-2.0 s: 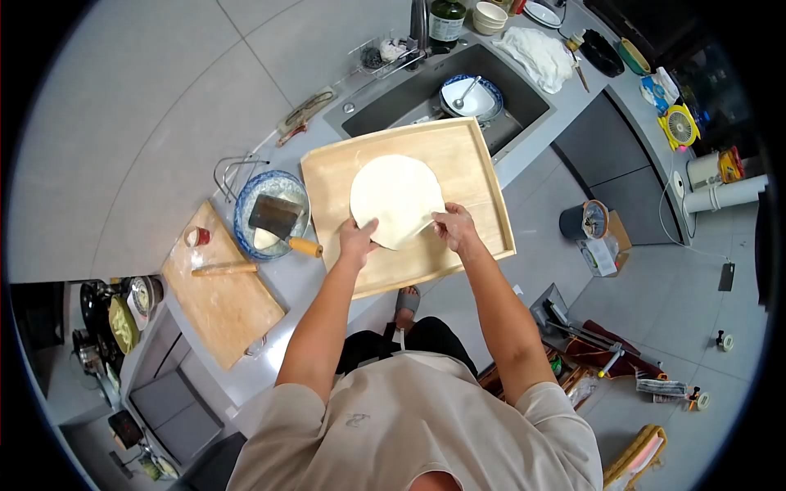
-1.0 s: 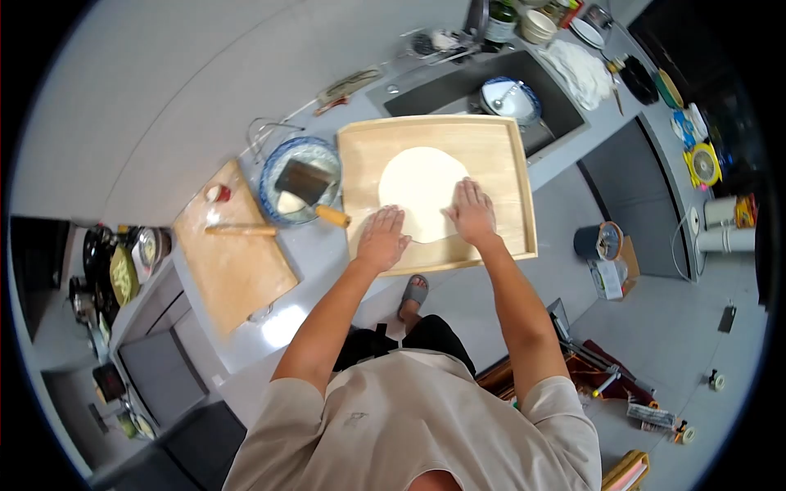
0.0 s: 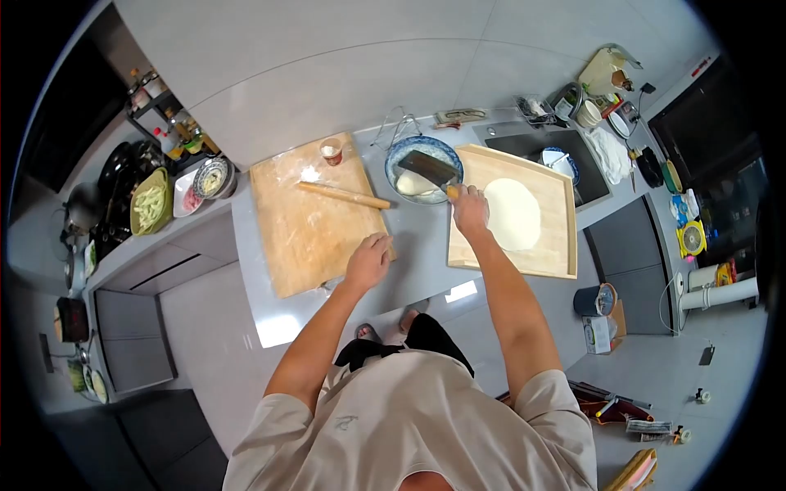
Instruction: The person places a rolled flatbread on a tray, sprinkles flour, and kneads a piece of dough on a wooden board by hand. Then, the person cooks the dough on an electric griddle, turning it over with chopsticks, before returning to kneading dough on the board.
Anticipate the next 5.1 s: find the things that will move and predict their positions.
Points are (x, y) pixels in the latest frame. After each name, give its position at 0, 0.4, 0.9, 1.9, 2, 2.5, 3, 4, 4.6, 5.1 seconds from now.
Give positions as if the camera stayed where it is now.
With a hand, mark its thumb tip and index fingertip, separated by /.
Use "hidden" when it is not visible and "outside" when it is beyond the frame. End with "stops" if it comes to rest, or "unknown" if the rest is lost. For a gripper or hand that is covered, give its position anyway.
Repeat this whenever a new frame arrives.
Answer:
cleaver with wooden handle: (432, 172) (442, 165) (438, 166) (440, 188) stops
lump of dough: (414, 183) (421, 178) (421, 178) (319, 226) (315, 229) (320, 231) (315, 231) (314, 221) (304, 231) (301, 222)
left hand: (386, 253)/(389, 239) (414, 179)/(411, 168) (430, 185)/(415, 165) (321, 229)/(312, 216) (314, 230)/(310, 219) (319, 207)/(316, 211) (306, 188)/(309, 197) (310, 187)/(309, 196) (298, 210)/(298, 214) (292, 190)/(298, 205)
right hand: (451, 200)/(459, 188) (464, 193)/(469, 182) (462, 192)/(467, 181) (354, 223)/(358, 210) (328, 212)/(335, 205) (333, 231)/(339, 216) (321, 216)/(326, 203) (320, 211)/(325, 200) (318, 240)/(322, 217) (308, 219)/(310, 198)

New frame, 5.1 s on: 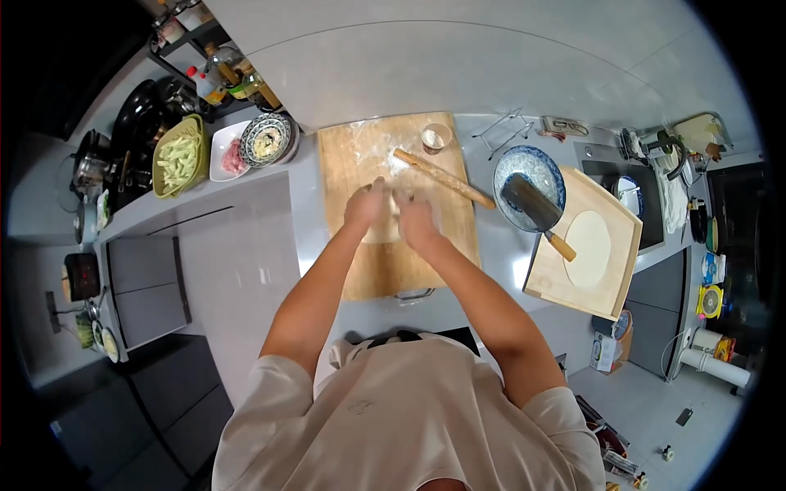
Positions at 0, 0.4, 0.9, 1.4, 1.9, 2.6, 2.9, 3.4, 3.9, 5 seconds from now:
lump of dough: (384, 220) (386, 248) (389, 223) (383, 222) (390, 224) (391, 225) (362, 231) (365, 235) (389, 253) (392, 252)
wooden rolling pin: (445, 178) (445, 178) (445, 178) (446, 191) (523, 201) (534, 213) stops
left hand: (378, 179)/(379, 194) (395, 233)/(392, 227) (396, 190)/(387, 200) (440, 217)/(442, 198) (476, 229)/(479, 209) (401, 227)/(390, 204) (362, 216)/(342, 206) (362, 220)/(354, 205) (383, 217)/(380, 222) (393, 241)/(390, 233)
right hand: (394, 219)/(401, 193) (400, 263)/(414, 237) (403, 216)/(414, 218) (459, 224)/(467, 214) (527, 226)/(531, 224) (396, 169)/(394, 150) (392, 186)/(386, 168) (409, 204)/(405, 192) (397, 255)/(397, 230) (401, 265)/(414, 238)

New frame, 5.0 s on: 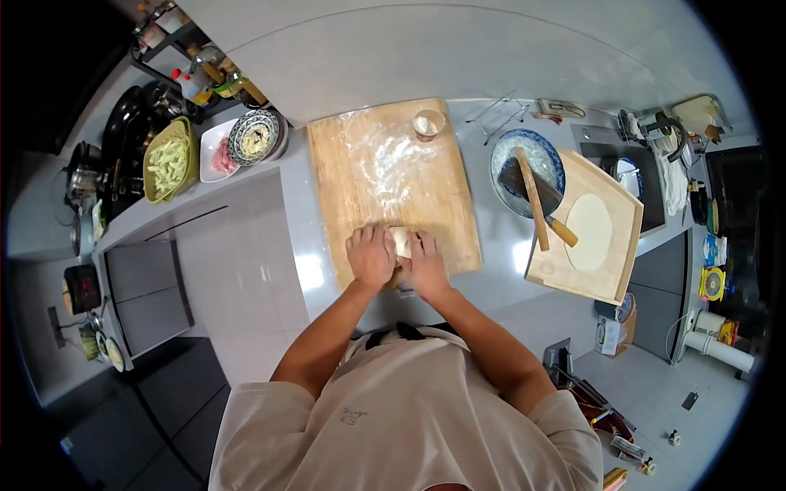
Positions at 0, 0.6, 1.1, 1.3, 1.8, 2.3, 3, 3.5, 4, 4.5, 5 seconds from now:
lump of dough: (388, 244) (393, 209) (400, 222) (399, 208) (401, 236) (403, 217) (410, 257) (402, 211) (398, 246) (387, 230) (376, 229)
left hand: (389, 233)/(385, 225) (388, 176)/(384, 183) (399, 206)/(395, 203) (397, 180)/(391, 181) (401, 197)/(394, 218) (401, 194)/(398, 186) (408, 247)/(405, 234) (400, 184)/(394, 183) (384, 225)/(381, 232) (380, 202)/(374, 200) (379, 182)/(381, 199)
right hand: (398, 258)/(410, 229) (400, 198)/(407, 182) (408, 238)/(422, 213) (407, 215)/(420, 198) (407, 246)/(405, 217) (413, 220)/(423, 200) (412, 276)/(424, 236) (404, 206)/(416, 191) (394, 266)/(405, 222) (391, 229)/(404, 215) (381, 239)/(386, 208)

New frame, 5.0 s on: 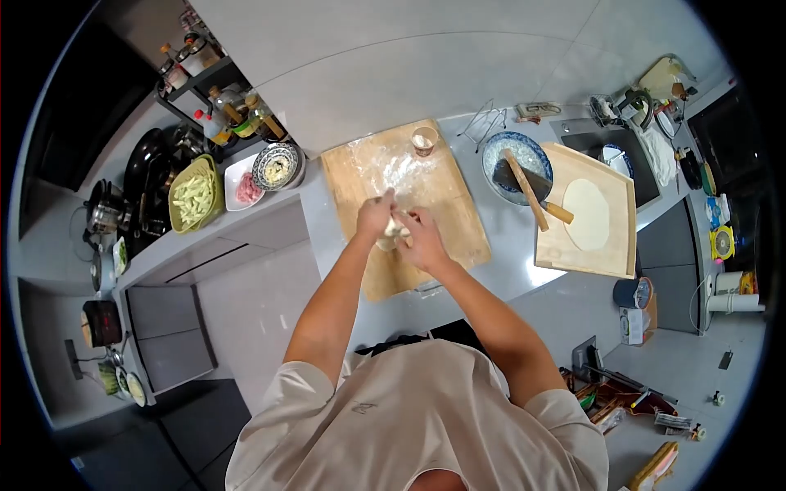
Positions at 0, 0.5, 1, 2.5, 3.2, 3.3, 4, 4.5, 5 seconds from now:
lump of dough: (392, 230) (404, 231) (402, 213) (420, 236) (406, 217) (404, 230) (412, 210) (419, 230) (414, 211)
left hand: (390, 190)/(393, 207) (401, 212)/(398, 211) (395, 181)/(392, 191) (417, 216)/(417, 217) (398, 174)/(411, 190) (407, 186)/(409, 205) (410, 177)/(405, 184) (414, 212)/(407, 220) (410, 181)/(405, 186)
right hand: (397, 238)/(399, 210) (408, 246)/(419, 224) (408, 205)/(415, 188) (425, 258)/(431, 220) (423, 214)/(417, 194) (411, 233)/(406, 204) (420, 206)/(430, 198) (421, 243)/(432, 214) (419, 217)/(429, 201)

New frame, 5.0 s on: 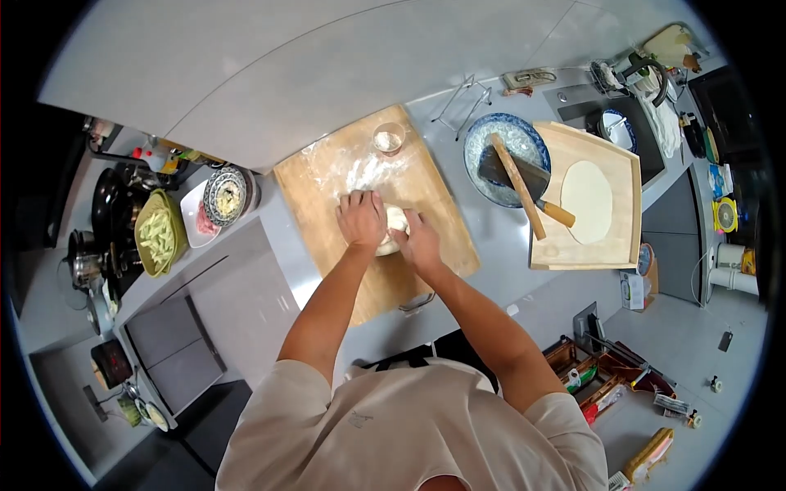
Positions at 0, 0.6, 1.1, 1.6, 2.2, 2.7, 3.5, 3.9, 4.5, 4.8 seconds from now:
lump of dough: (386, 228) (387, 252) (384, 226) (378, 245) (383, 224) (377, 248) (368, 221) (360, 252) (354, 212) (370, 247)
left hand: (376, 194)/(372, 198) (371, 232)/(374, 234) (376, 201)/(372, 199) (363, 214)/(370, 222) (374, 200)/(370, 194) (365, 219)/(365, 225) (347, 186)/(355, 195) (345, 246)/(347, 238) (336, 185)/(335, 190) (358, 213)/(363, 224)
right hand: (392, 234)/(402, 213) (387, 274)/(389, 233) (393, 231)/(400, 207) (380, 265)/(377, 231) (389, 226)/(399, 204) (372, 270)/(371, 230) (376, 216)/(377, 191) (370, 269)/(371, 230) (361, 211)/(364, 188) (374, 259)/(369, 227)

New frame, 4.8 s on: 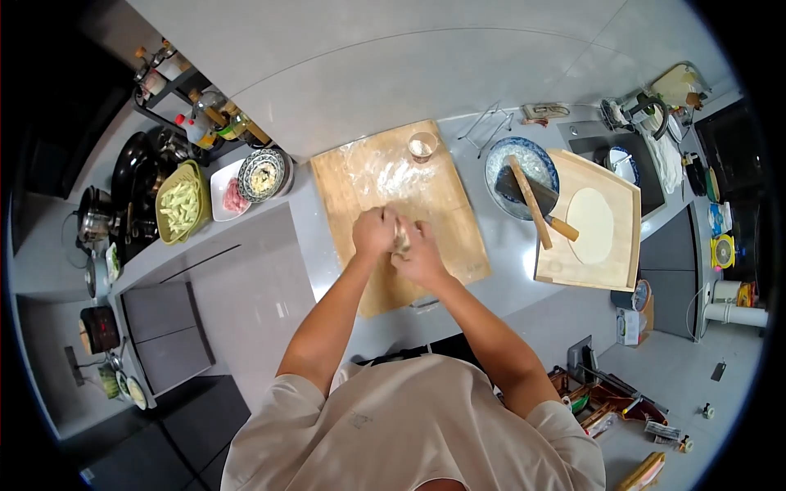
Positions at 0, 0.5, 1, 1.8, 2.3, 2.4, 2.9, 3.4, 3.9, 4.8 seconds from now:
lump of dough: (397, 237) (399, 215) (386, 239) (382, 252) (396, 250) (393, 241) (386, 211) (397, 228) (393, 203) (393, 224)
left hand: (390, 204)/(391, 218) (397, 184)/(393, 186) (397, 239)/(384, 223) (386, 262)/(373, 241) (384, 237)/(384, 231) (384, 227)/(381, 222) (372, 182)/(378, 195) (390, 215)/(389, 207) (387, 176)/(383, 182) (379, 194)/(375, 196)
right hand: (399, 248)/(400, 217) (407, 218)/(419, 201) (410, 219)/(409, 213) (388, 240)/(384, 226) (399, 263)/(409, 238) (400, 252)/(408, 230) (395, 211)/(397, 185) (400, 243)/(414, 213) (400, 206)/(409, 187) (389, 197)/(396, 194)

